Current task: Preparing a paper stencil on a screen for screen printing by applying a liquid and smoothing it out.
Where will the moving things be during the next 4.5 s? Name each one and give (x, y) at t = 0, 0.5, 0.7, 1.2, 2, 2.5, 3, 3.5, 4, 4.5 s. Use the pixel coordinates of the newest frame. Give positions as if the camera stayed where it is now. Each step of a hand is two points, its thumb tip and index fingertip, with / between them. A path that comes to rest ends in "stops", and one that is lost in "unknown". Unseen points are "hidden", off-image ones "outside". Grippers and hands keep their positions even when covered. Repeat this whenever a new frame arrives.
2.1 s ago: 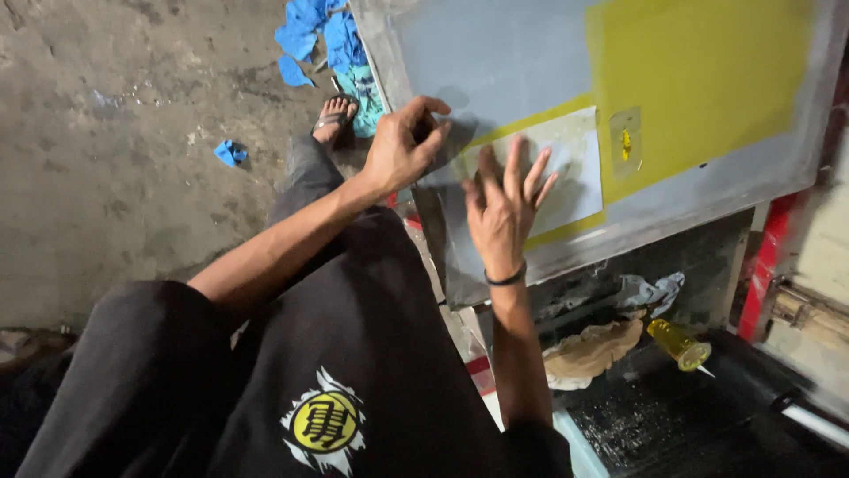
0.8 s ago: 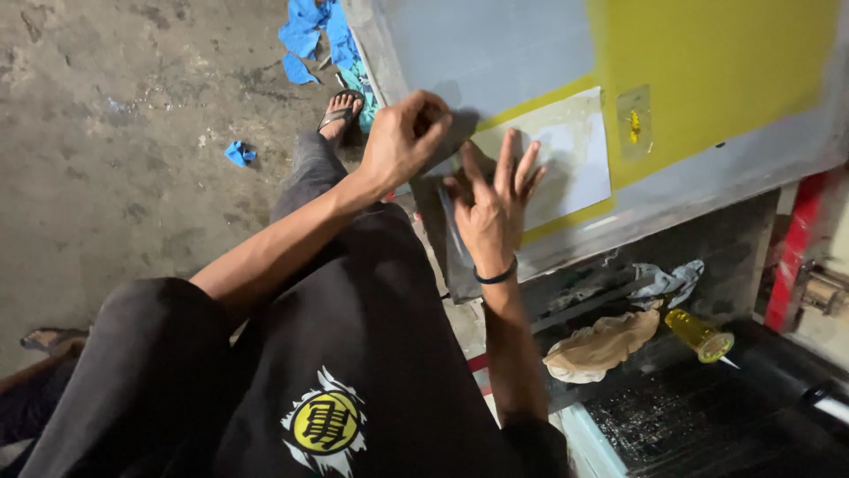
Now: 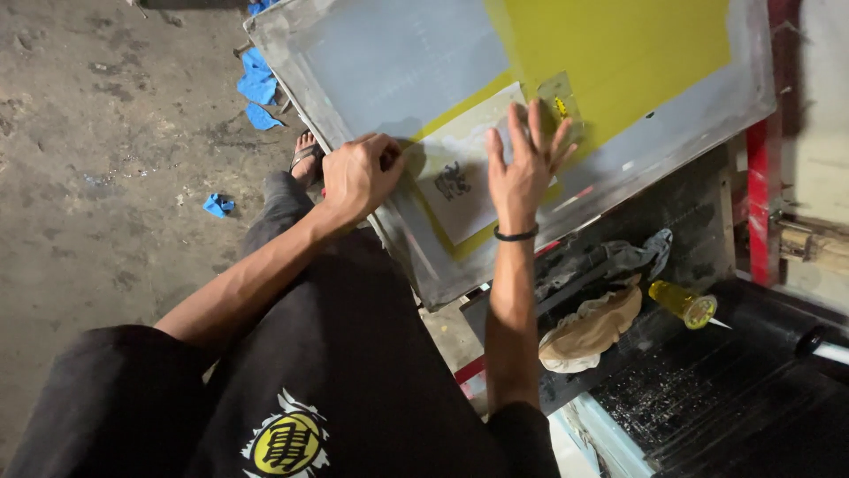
right hand: (489, 129)/(509, 106) (530, 152)/(547, 143) (537, 177)/(552, 171) (531, 173)/(553, 164) (535, 160)/(547, 163) (537, 159)/(549, 164) (538, 160)/(547, 163) (535, 160)/(545, 163) stops

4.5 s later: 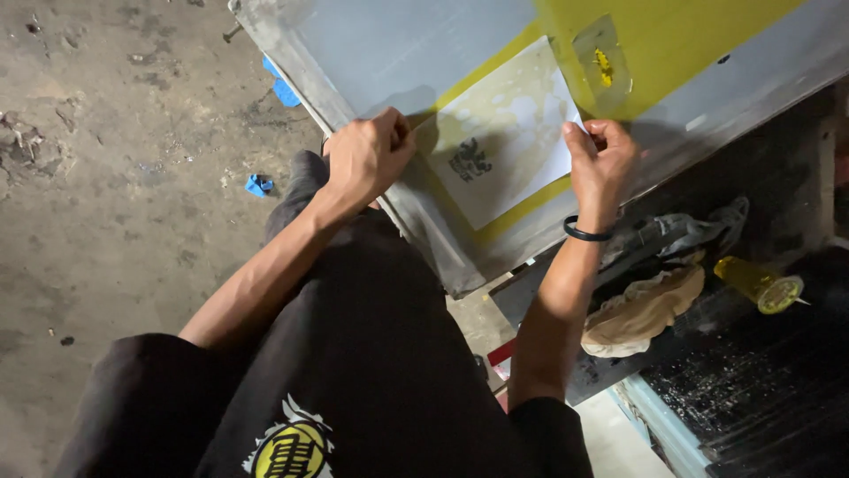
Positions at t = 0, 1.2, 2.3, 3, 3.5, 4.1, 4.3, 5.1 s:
left hand: (409, 144)/(397, 141) (408, 144)/(398, 143) (411, 135)/(395, 139) (414, 136)/(403, 134) (421, 133)/(400, 135) (417, 144)/(405, 130) (415, 142)/(406, 126) (415, 145)/(406, 123)
right hand: (567, 128)/(582, 130) (572, 128)/(581, 130) (570, 125)/(583, 127) (570, 126)/(596, 118) (491, 104)/(593, 27) (446, 194)/(461, 140) (451, 173)/(481, 126) (414, 215)/(464, 172)

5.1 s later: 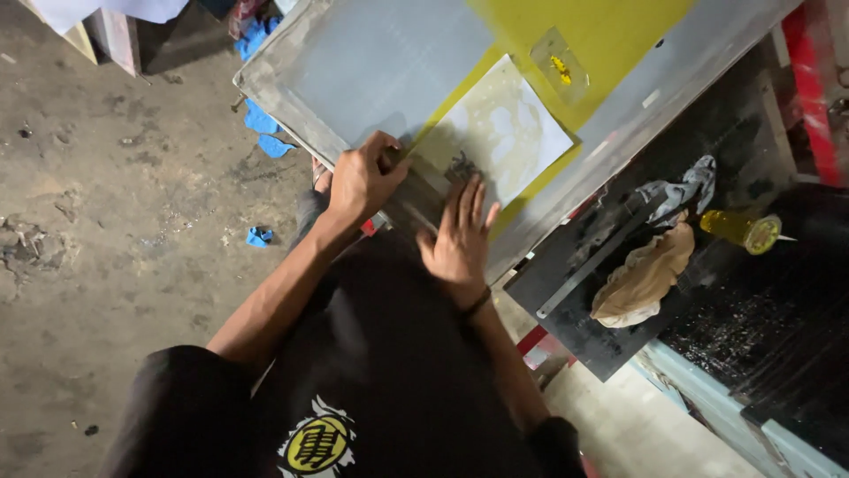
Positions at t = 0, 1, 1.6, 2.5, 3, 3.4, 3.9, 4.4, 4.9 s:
left hand: (407, 168)/(395, 150) (408, 165)/(392, 151) (407, 163)/(395, 153) (407, 161)/(395, 152) (403, 162)/(392, 150) (404, 164)/(395, 151) (408, 163)/(395, 152) (394, 159)/(384, 148) (468, 206)/(486, 157)
right hand: (418, 230)/(455, 183) (399, 200)/(440, 165) (423, 153)/(466, 119) (439, 198)/(466, 160) (422, 216)/(444, 180) (466, 175)/(499, 146) (453, 103)/(503, 72) (405, 203)/(429, 168) (637, 244)/(665, 244)

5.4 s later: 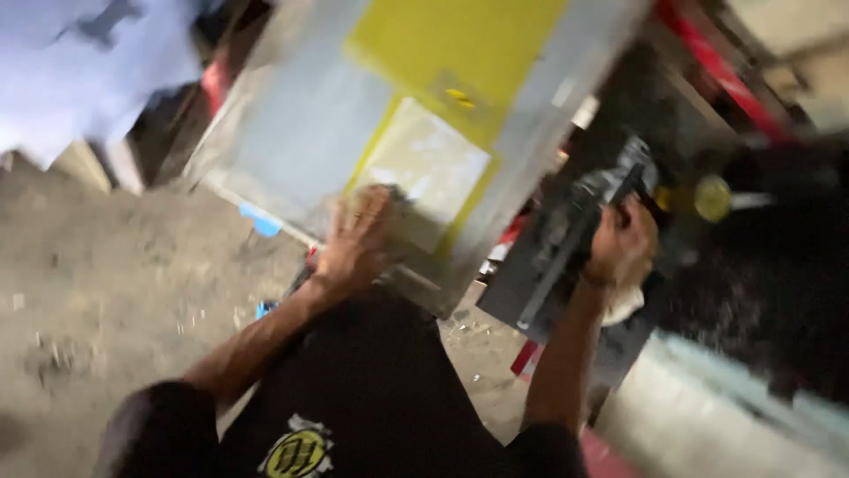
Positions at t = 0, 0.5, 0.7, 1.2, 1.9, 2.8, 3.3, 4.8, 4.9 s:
flat black scraper: (625, 189) (404, 155) (394, 169) (388, 203) (395, 233) (391, 233) (400, 219) (391, 203) (394, 191)
left hand: (388, 261)/(399, 209) (383, 239)/(373, 212) (366, 229)/(357, 210) (358, 226)/(352, 210) (356, 226)/(351, 205) (346, 230)/(349, 208) stops
right hand: (614, 201)/(629, 197) (425, 167)/(419, 159) (418, 180)/(409, 173) (414, 205)/(404, 200) (420, 237)/(408, 230) (408, 248)/(403, 237) (419, 243)/(412, 232) (414, 216)/(406, 206) (417, 201)/(410, 192)

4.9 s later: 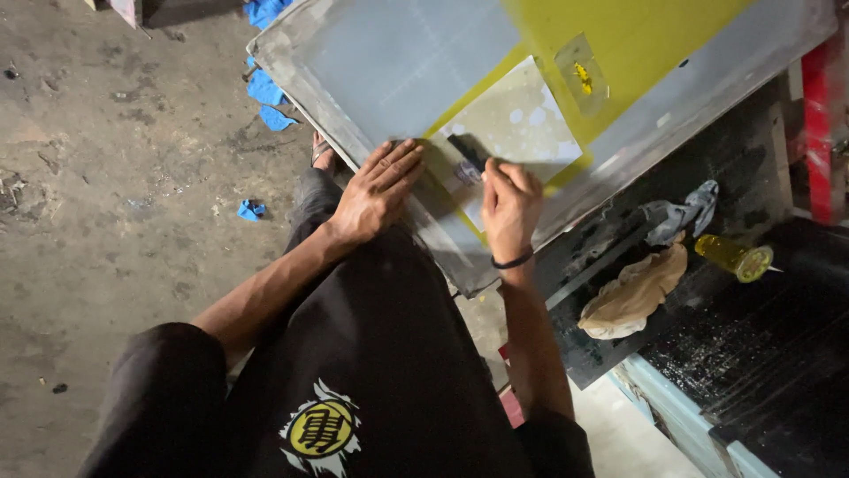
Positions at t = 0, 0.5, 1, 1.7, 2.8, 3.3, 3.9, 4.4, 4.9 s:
flat black scraper: (468, 154) (461, 147) (488, 129) (516, 116) (463, 163) (451, 181) (472, 158) (464, 152) (455, 146)
left hand: (411, 189)/(426, 165) (411, 189)/(426, 165) (412, 187)/(427, 164) (473, 106)/(466, 107) (510, 81)/(494, 63) (509, 82)/(489, 65) (506, 82)/(484, 71) (511, 87)/(490, 74) (510, 88)/(484, 69)
right hand: (488, 173)/(486, 162) (477, 168)/(477, 155) (503, 152)/(503, 139) (529, 144)/(528, 137) (484, 194)/(472, 183) (470, 208)/(464, 199) (485, 203)/(480, 175) (510, 167)/(501, 160) (483, 179)/(467, 161)

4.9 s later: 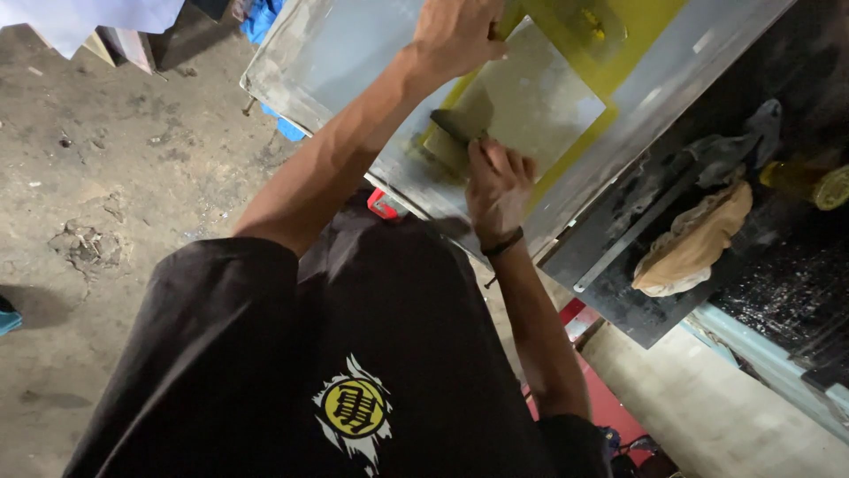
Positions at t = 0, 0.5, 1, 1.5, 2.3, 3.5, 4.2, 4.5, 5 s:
flat black scraper: (455, 129) (440, 153) (525, 172) (468, 142) (505, 158) (487, 135) (520, 157) (474, 116) (521, 145)
left hand: (507, 49)/(472, 37) (509, 47)/(484, 45) (485, 108)/(484, 90) (452, 135)/(454, 126) (448, 120)/(454, 124) (444, 121)/(443, 121) (443, 128)/(440, 120) (444, 119)/(443, 118) (445, 128)/(437, 121)
right hand: (490, 157)/(470, 142) (471, 175)/(457, 165) (516, 202)/(520, 195) (457, 170)/(464, 168) (492, 184)/(499, 181) (480, 169)/(483, 158) (502, 181)/(507, 176) (473, 148)/(472, 145) (509, 171)/(506, 170)

